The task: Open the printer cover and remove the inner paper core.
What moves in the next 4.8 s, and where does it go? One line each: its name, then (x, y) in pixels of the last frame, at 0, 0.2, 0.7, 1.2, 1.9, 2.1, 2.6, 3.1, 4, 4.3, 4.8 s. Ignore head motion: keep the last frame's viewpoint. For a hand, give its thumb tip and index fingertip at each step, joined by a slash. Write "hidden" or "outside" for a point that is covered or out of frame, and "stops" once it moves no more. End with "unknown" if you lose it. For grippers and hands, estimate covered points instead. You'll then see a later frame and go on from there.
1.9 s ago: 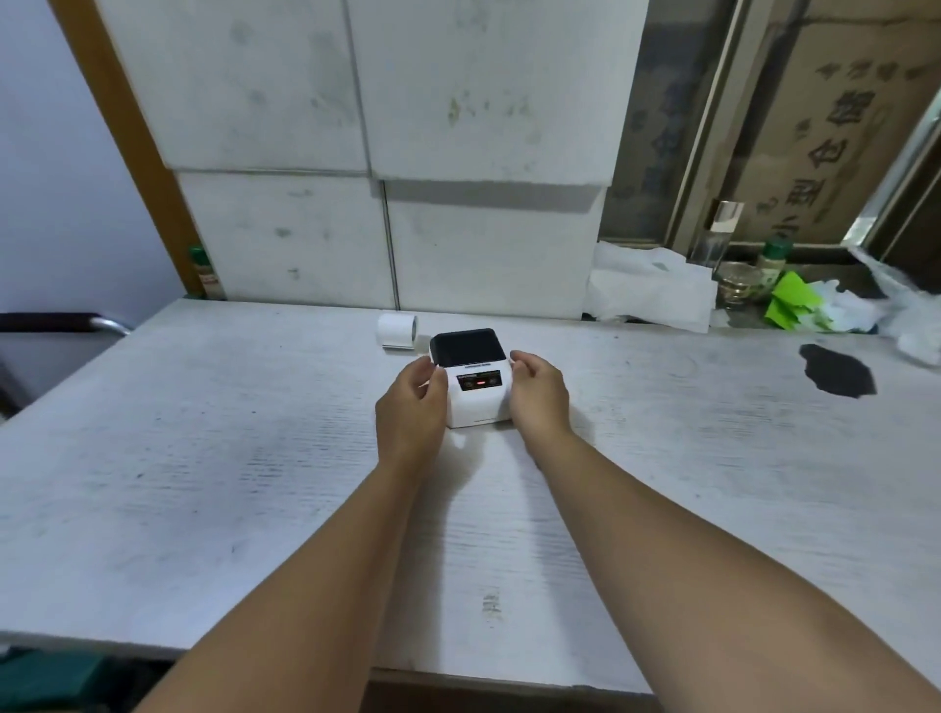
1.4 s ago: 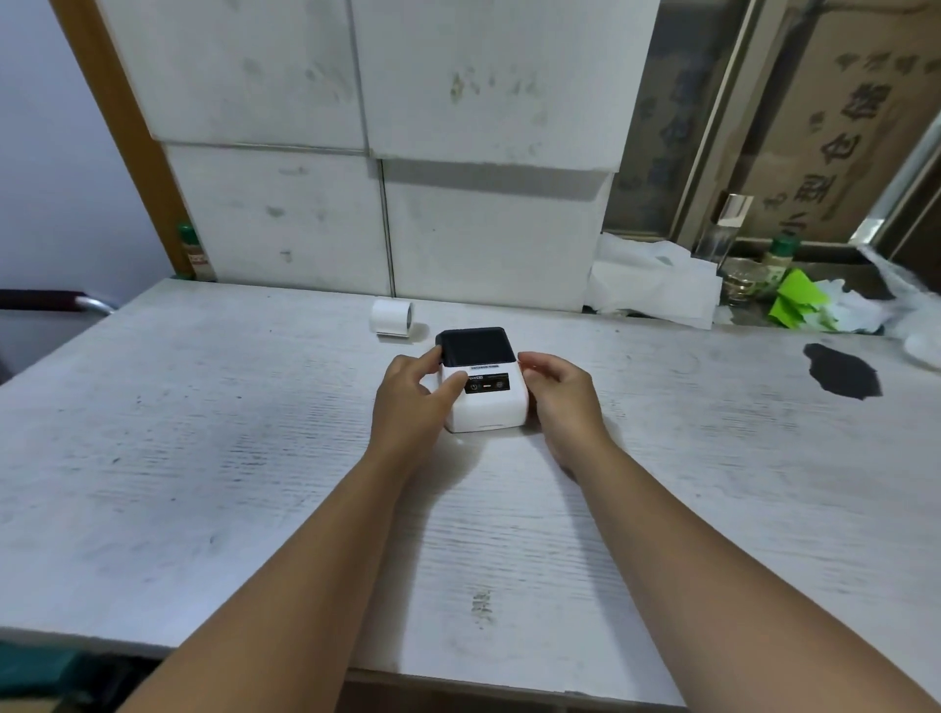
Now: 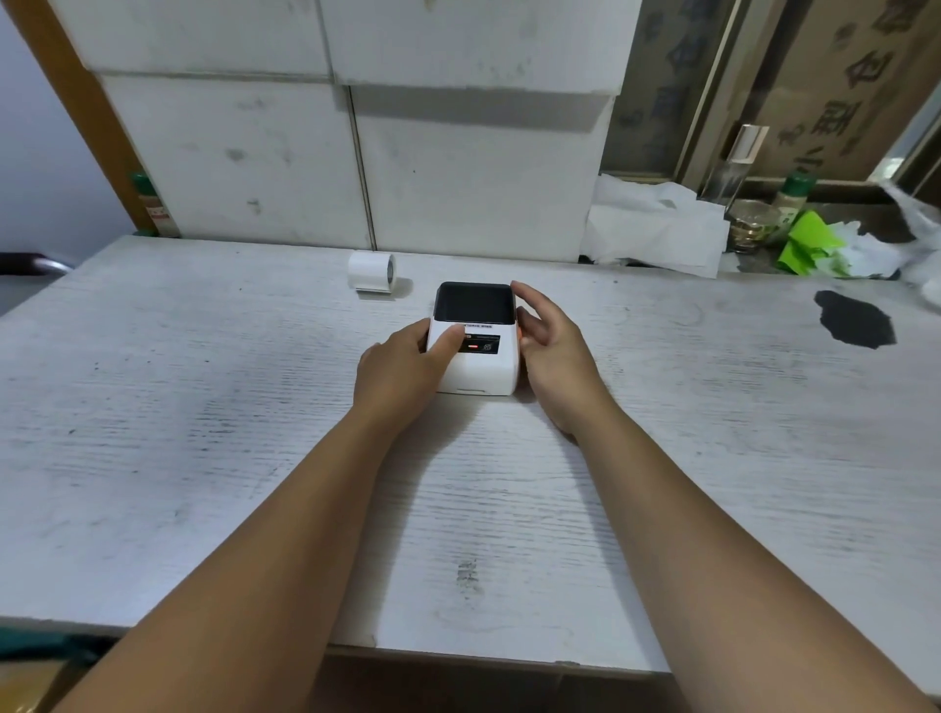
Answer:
white label printer with black cover: (476, 338) (476, 339) (472, 342) (470, 342) (484, 343) (497, 349) (495, 352) (493, 359) (491, 354) (493, 352) (498, 349)
thin white paper core: hidden hidden hidden hidden hidden hidden hidden hidden (504, 298) (549, 294) (575, 317)
left hand: (453, 320)/(453, 352) (452, 319)/(453, 350) (445, 314)/(442, 338) (453, 312)/(442, 302) (479, 335)/(479, 306) (493, 342)/(503, 343) (474, 329)/(485, 353) (464, 338)/(480, 333) (472, 341)/(499, 355) (477, 338)/(487, 313) (478, 330)/(482, 311)
right hand: (525, 341)/(509, 285) (523, 341)/(513, 283) (516, 335)/(512, 322) (510, 324)/(498, 317) (510, 328)/(517, 258) (522, 328)/(514, 271) (502, 325)/(500, 361) (487, 337)/(479, 344) (502, 294)/(493, 297) (543, 297)/(540, 294) (565, 317)/(575, 318)

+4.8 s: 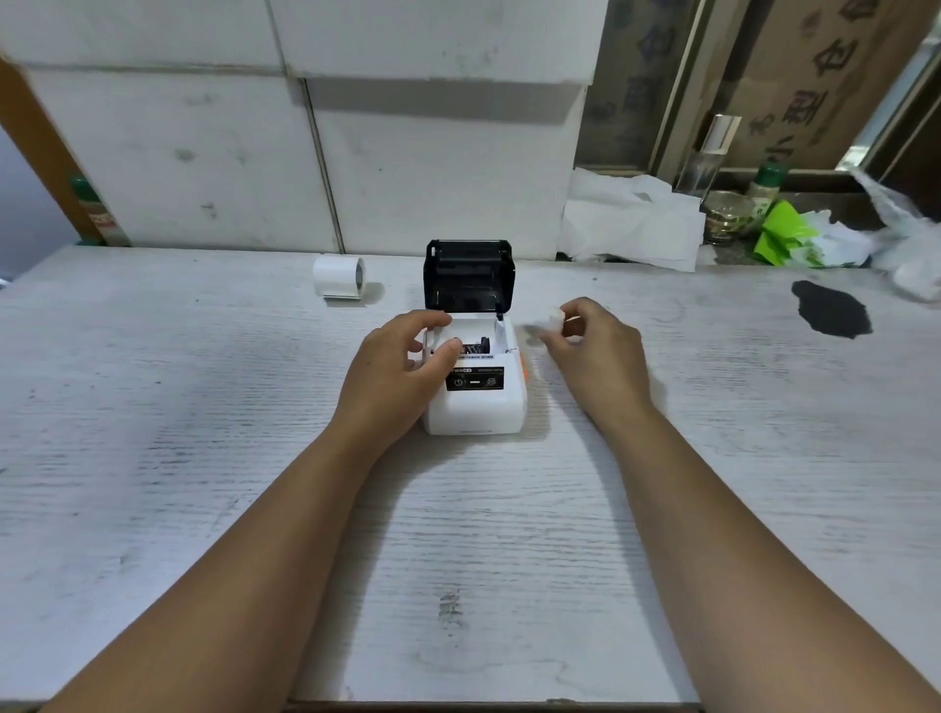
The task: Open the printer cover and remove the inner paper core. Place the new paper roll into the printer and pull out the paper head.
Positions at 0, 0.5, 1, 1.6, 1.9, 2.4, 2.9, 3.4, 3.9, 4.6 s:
white label printer with black cover: (473, 360) (476, 360) (474, 360) (469, 350) (473, 339) (475, 339) (488, 365) (488, 365) (488, 365) (498, 354)
white paper roll: (340, 276) (340, 276) (340, 276) (340, 276) (352, 269) (367, 269) (445, 285) (462, 287) (461, 295) (504, 290)
thin white paper core: (554, 319) (578, 308) (562, 326) (579, 315) (579, 315) (579, 315) (579, 315) (579, 315) (579, 315) hidden
left hand: (453, 338)/(456, 317) (452, 340)/(460, 331) (449, 332)/(452, 313) (373, 282)/(326, 263) (371, 276)/(315, 238) (393, 281)/(344, 245) (448, 286)/(455, 269) (447, 280)/(487, 274) (441, 269)/(488, 275) (479, 330)/(487, 321)
right hand: (545, 319)/(554, 320) (583, 313)/(579, 303) (588, 331)/(569, 288) (463, 341)/(458, 356) (471, 333)/(464, 348) (473, 331)/(465, 346) (474, 322)/(476, 276) (484, 299)/(484, 283) (476, 308)/(467, 278) (511, 302)/(514, 279)

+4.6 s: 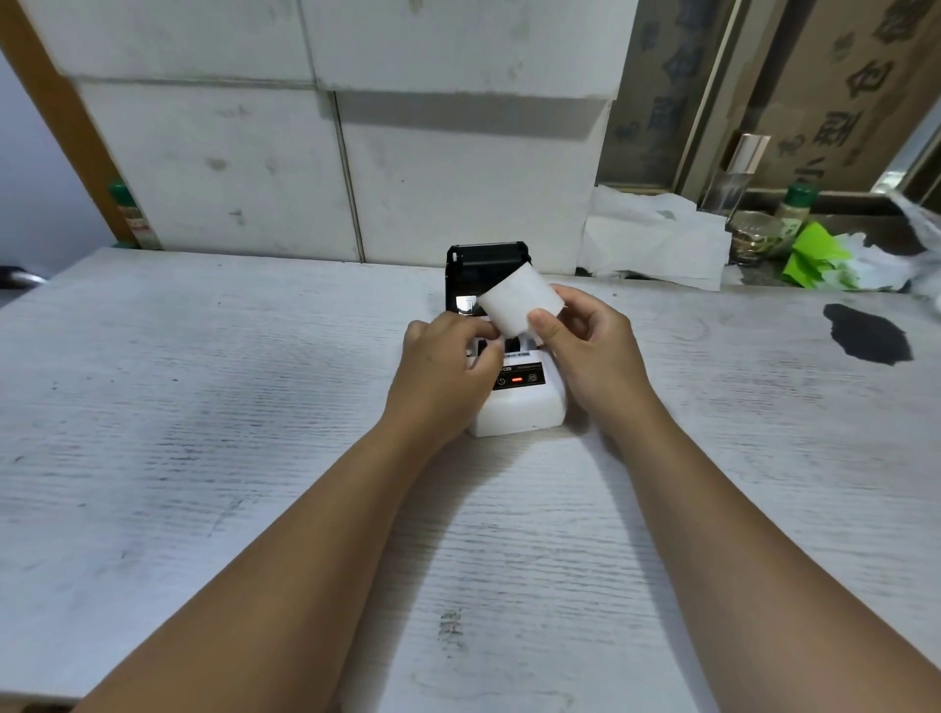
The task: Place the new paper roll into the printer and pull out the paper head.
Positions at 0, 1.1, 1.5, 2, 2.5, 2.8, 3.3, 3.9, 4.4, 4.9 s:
white label printer with black cover: (512, 365) (530, 381) (532, 382) (531, 384) (530, 384) (530, 382) (518, 383) stops
white paper roll: (520, 300) (527, 314) (523, 313) (520, 325) (515, 334) (515, 335) (517, 347) stops
left hand: (494, 340)/(502, 332) (493, 341)/(495, 356) (490, 347)/(505, 304) (491, 352)/(504, 324) (486, 353)/(502, 333) (478, 337)/(491, 308) (511, 357)/(515, 317) (491, 347)/(497, 344) (494, 345)/(508, 329) (491, 342)/(508, 338)
right hand: (527, 312)/(531, 290) (538, 322)/(533, 302) (539, 312)/(528, 311) (531, 315)/(522, 299) (537, 308)/(534, 324) (536, 319)/(532, 324) (533, 332)/(523, 322) (521, 352)/(505, 342) (517, 344)/(506, 333) (523, 349)/(507, 326)

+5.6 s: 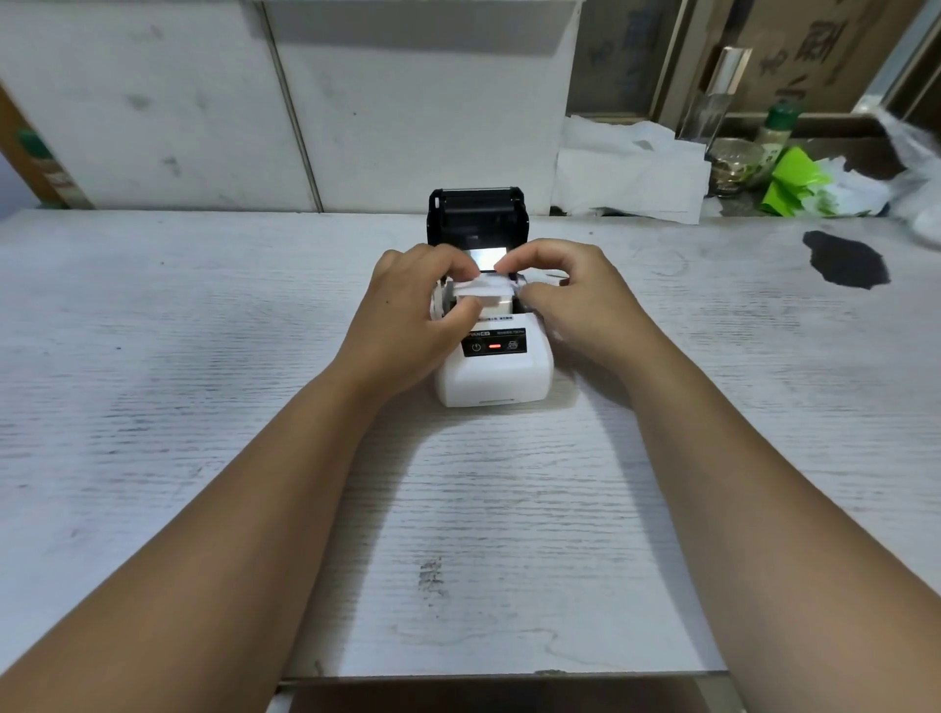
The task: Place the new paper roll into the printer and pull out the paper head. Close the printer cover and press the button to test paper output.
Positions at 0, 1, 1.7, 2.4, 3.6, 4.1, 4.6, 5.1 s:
left hand: (473, 296)/(478, 279) (459, 289)/(481, 285) (463, 281)/(484, 276) (464, 283)/(485, 280) (504, 284)/(483, 296) (501, 301)/(488, 291) (524, 387)/(501, 241) (499, 294)/(505, 282)
right hand: (524, 291)/(492, 272) (506, 291)/(510, 297) (495, 264)/(505, 304) (533, 226)/(536, 191) (497, 272)/(483, 253) (494, 275)/(477, 262) (493, 277)/(485, 245) (497, 273)/(486, 252)

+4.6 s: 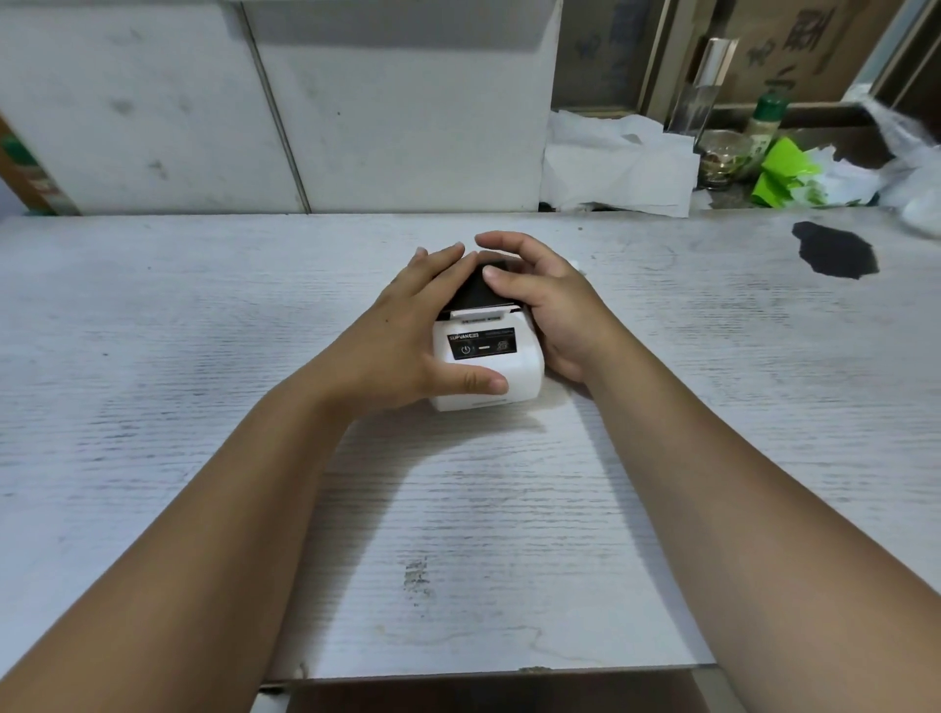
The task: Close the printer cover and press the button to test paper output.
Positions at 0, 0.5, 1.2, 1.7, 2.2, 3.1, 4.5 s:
white label printer with black cover: (485, 334) (482, 334) (484, 334) (485, 335) (479, 325) (478, 323) (470, 311)
left hand: (508, 385)/(483, 239) (482, 292)/(489, 281) (478, 299)/(473, 304) (483, 313)/(473, 296) (460, 293)/(469, 292) (464, 307)/(470, 276) (458, 320)/(473, 260)
right hand: (478, 275)/(470, 244) (482, 272)/(470, 250) (482, 283)/(469, 254) (480, 287)/(475, 262) (488, 270)/(485, 247) (497, 278)/(486, 246) (492, 329)/(493, 253)

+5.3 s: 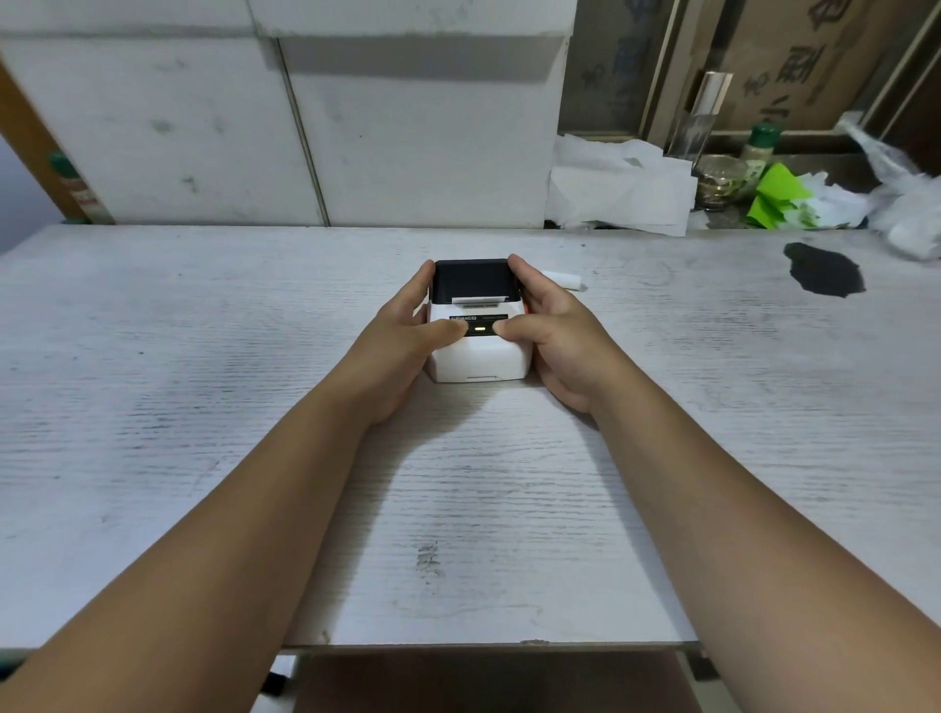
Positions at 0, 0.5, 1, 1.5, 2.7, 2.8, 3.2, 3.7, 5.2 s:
left hand: (467, 329)/(476, 270) (466, 328)/(469, 268) (466, 329)/(467, 269) (466, 327)/(469, 269) (466, 325)/(469, 265) (467, 328)/(468, 266) (467, 325)/(472, 265) (463, 326)/(468, 274) (472, 319)/(485, 295)
right hand: (496, 333)/(505, 262) (498, 334)/(504, 264) (498, 333)/(505, 263) (498, 335)/(504, 265) (498, 332)/(504, 265) (498, 332)/(504, 265) (493, 331)/(503, 265) (493, 328)/(504, 262) (508, 310)/(501, 270)

